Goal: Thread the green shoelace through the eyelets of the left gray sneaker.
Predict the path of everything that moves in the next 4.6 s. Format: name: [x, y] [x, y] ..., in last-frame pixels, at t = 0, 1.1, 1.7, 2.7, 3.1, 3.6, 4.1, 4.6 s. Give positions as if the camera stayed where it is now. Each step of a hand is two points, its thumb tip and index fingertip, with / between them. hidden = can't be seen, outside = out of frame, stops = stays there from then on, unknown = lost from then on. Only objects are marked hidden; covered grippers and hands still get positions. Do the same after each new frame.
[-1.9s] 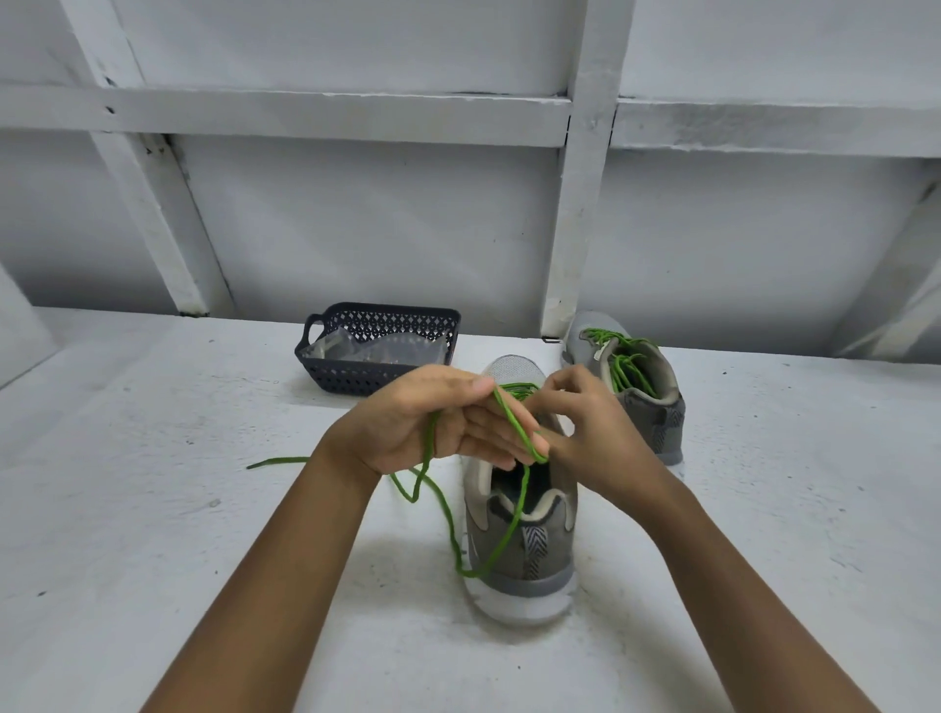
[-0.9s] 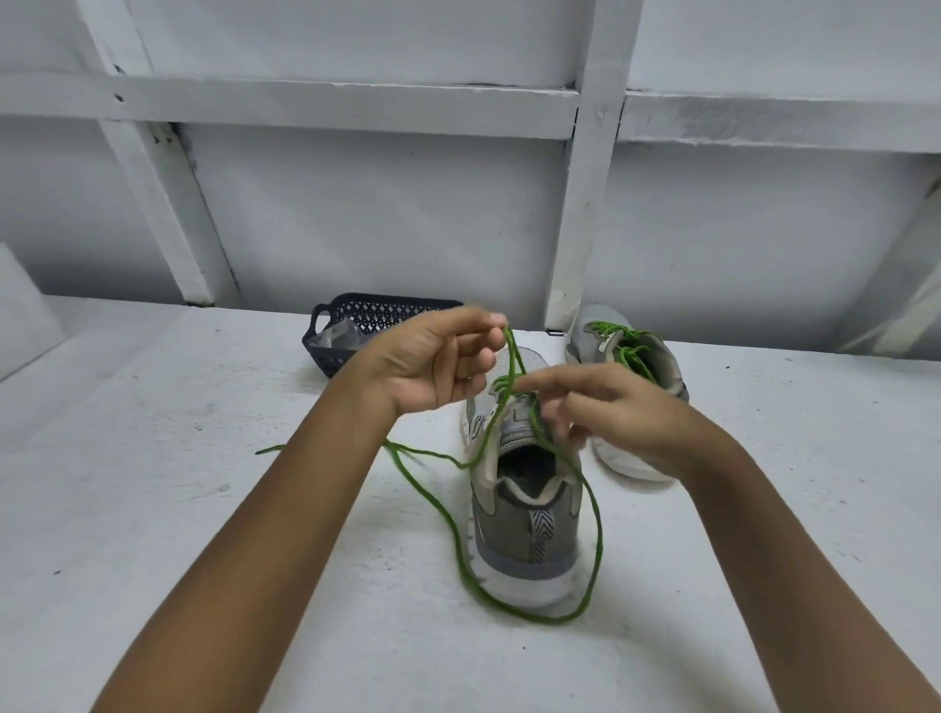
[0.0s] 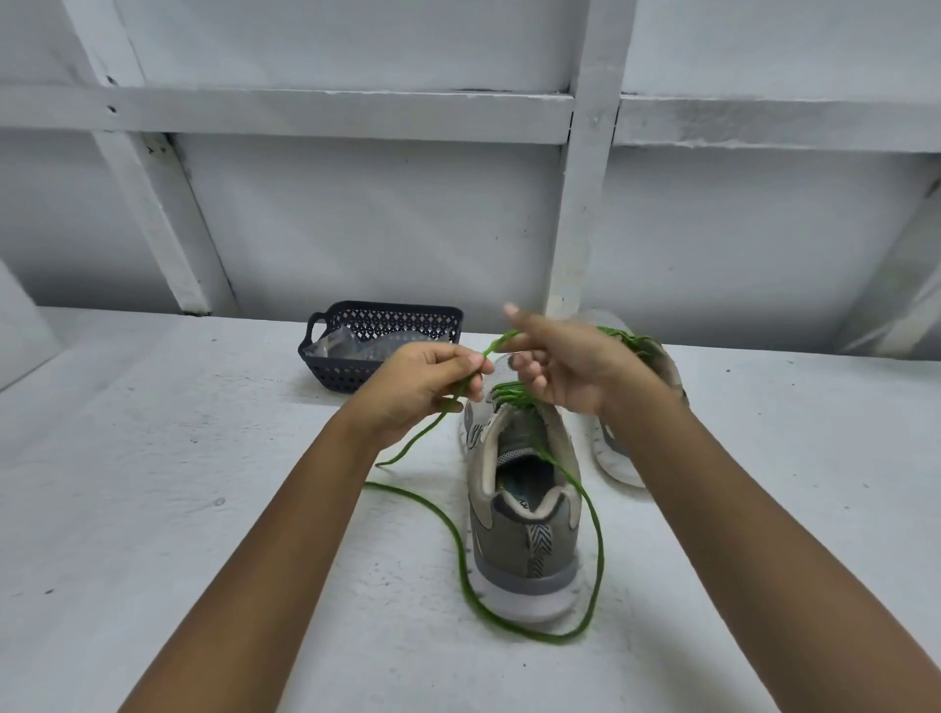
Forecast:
left hand: [480, 359]/[494, 374] [472, 365]/[476, 368] [486, 386]/[488, 382] [486, 386]/[477, 385] [491, 390]/[484, 390] [504, 389]/[505, 381] [503, 397]/[505, 402] [490, 427]/[486, 389]
right hand: [502, 313]/[501, 348] [489, 389]/[529, 422] [509, 407]/[505, 415] [511, 407]/[510, 419] [509, 407]/[510, 419] [517, 409]/[507, 416] [514, 414]/[506, 420] [523, 388]/[517, 392]

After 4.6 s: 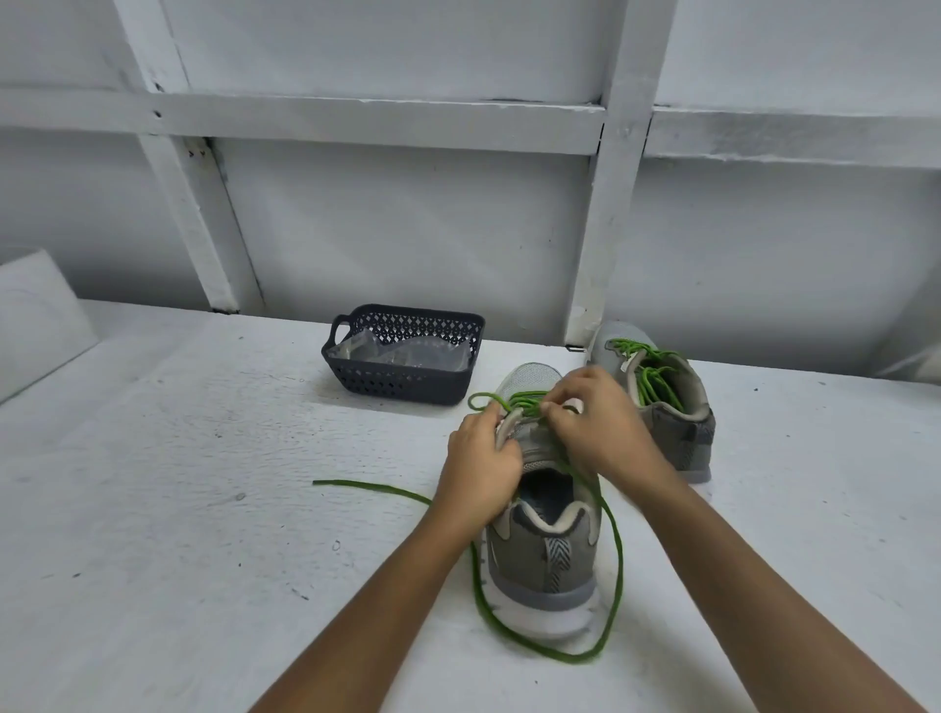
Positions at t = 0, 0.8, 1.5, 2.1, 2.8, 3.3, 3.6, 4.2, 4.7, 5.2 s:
green shoelace: [526, 403] [542, 418] [540, 410] [528, 407] [542, 419] [525, 405] [540, 423] [555, 443] [591, 398] [545, 406]
left hand: [508, 436]/[506, 398] [507, 436]/[504, 389] [501, 443]/[515, 390] [510, 438]/[517, 407] [510, 435]/[501, 395] [513, 434]/[497, 389] [516, 432]/[494, 393] [512, 434]/[525, 406] [608, 425]/[596, 437] [472, 291]/[505, 311]
right hand: [544, 398]/[537, 402] [590, 420]/[575, 409] [570, 356]/[563, 351] [536, 402]/[539, 410] [585, 396]/[600, 425] [533, 414]/[527, 423] [577, 437]/[564, 469] [606, 488]/[609, 511] [575, 313]/[563, 294] [541, 366]/[508, 391]

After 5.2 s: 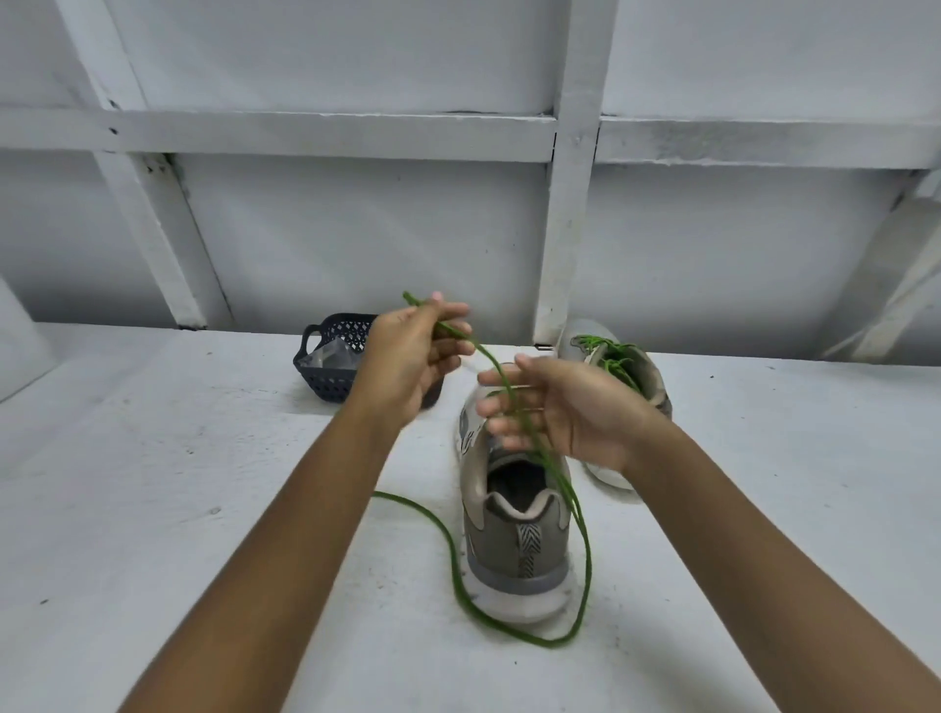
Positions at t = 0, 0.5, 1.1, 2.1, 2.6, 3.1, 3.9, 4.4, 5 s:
left hand: [437, 294]/[469, 311] [440, 289]/[459, 314] [542, 406]/[529, 420] [533, 411]/[539, 433] [525, 407]/[532, 433] [516, 413]/[514, 417] [424, 372]/[414, 348] [503, 392]/[513, 402] [528, 408]/[514, 399]
right hand: [506, 362]/[476, 387] [555, 410]/[523, 400] [567, 372]/[558, 372] [549, 398]/[547, 387] [539, 395]/[543, 399] [523, 397]/[525, 423] [535, 394]/[529, 424] [536, 398]/[528, 426] [539, 399]/[531, 432]

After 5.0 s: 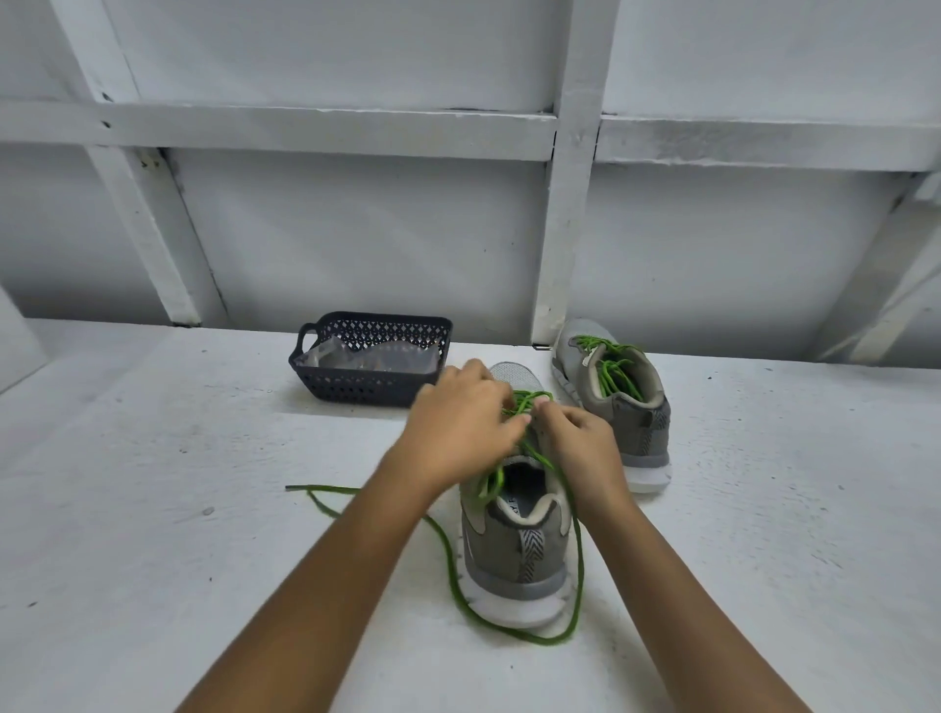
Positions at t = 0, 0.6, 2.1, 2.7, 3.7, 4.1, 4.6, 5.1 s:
green shoelace: [523, 412] [513, 424] [522, 409] [498, 402] [500, 401] [492, 406] stops
left hand: [526, 410]/[512, 399] [514, 446]/[512, 452] [513, 387]/[508, 381] [450, 296]/[471, 315] [474, 357]/[482, 352] [477, 352]/[486, 356] [457, 386]/[465, 398] [471, 398]/[479, 410]
right hand: [536, 400]/[528, 433] [534, 396]/[525, 415] [523, 373]/[529, 409] [495, 361]/[480, 403] [501, 340]/[492, 359] [490, 373]/[486, 400] [477, 408]/[507, 441] [498, 422]/[492, 423]

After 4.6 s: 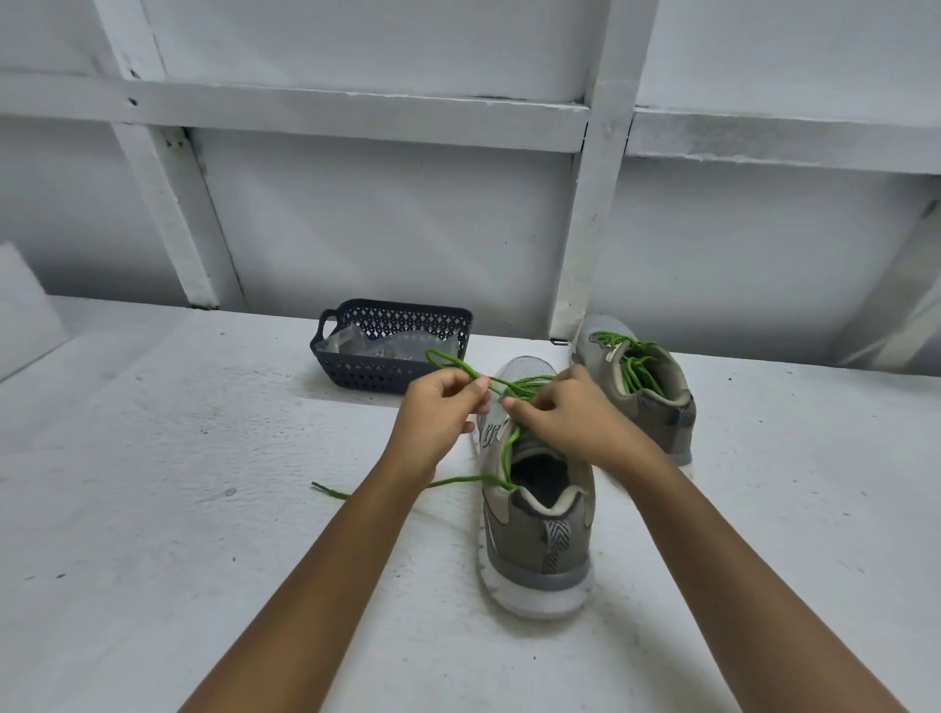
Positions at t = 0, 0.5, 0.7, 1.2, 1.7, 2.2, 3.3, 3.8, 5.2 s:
green shoelace: [512, 391] [516, 391] [517, 391] [520, 391] [519, 391] [524, 395] [537, 403] [519, 395] [549, 378]
left hand: [482, 377]/[491, 389] [495, 389]/[504, 402] [497, 389]/[505, 402] [501, 391]/[508, 403] [513, 399]/[515, 405] [505, 433]/[510, 431] [505, 422]/[515, 412] [507, 421]/[514, 403] [536, 339]/[554, 355]
right hand: [502, 400]/[529, 434] [522, 415]/[516, 416] [523, 416]/[514, 418] [521, 415]/[513, 419] [530, 412]/[511, 419] [541, 407]/[538, 418] [599, 376]/[588, 397] [520, 416]/[523, 411] [570, 341]/[530, 344]

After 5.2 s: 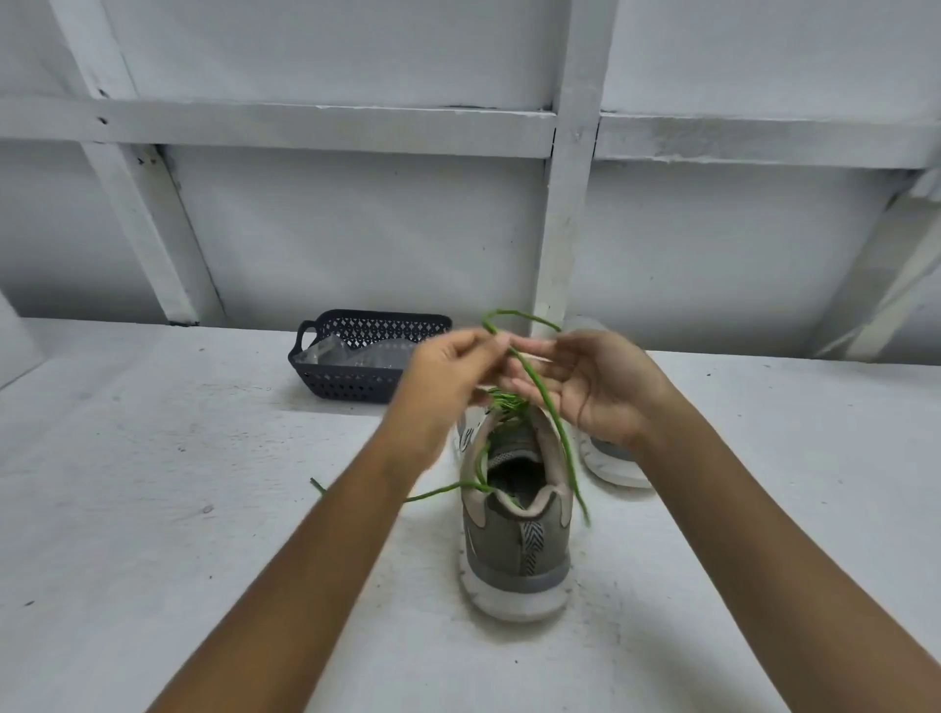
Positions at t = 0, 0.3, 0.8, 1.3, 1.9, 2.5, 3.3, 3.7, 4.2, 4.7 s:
green shoelace: [522, 379] [511, 390] [515, 395] [521, 394] [522, 397] [521, 394] [512, 400] stops
left hand: [506, 341]/[524, 357] [455, 270]/[472, 274] [515, 350]/[511, 385] [531, 417]/[534, 435] [526, 408]/[532, 421] [522, 416]/[519, 411] [466, 378]/[477, 384] [487, 378]/[496, 393] [489, 381]/[498, 396] [466, 374]/[477, 381]
right hand: [542, 343]/[503, 346] [535, 379]/[513, 387] [580, 411]/[562, 395] [560, 393]/[552, 381] [546, 402]/[546, 391] [541, 409]/[535, 421] [525, 408]/[529, 398] [536, 377]/[528, 382] [484, 322]/[480, 326] [519, 418]/[541, 400]

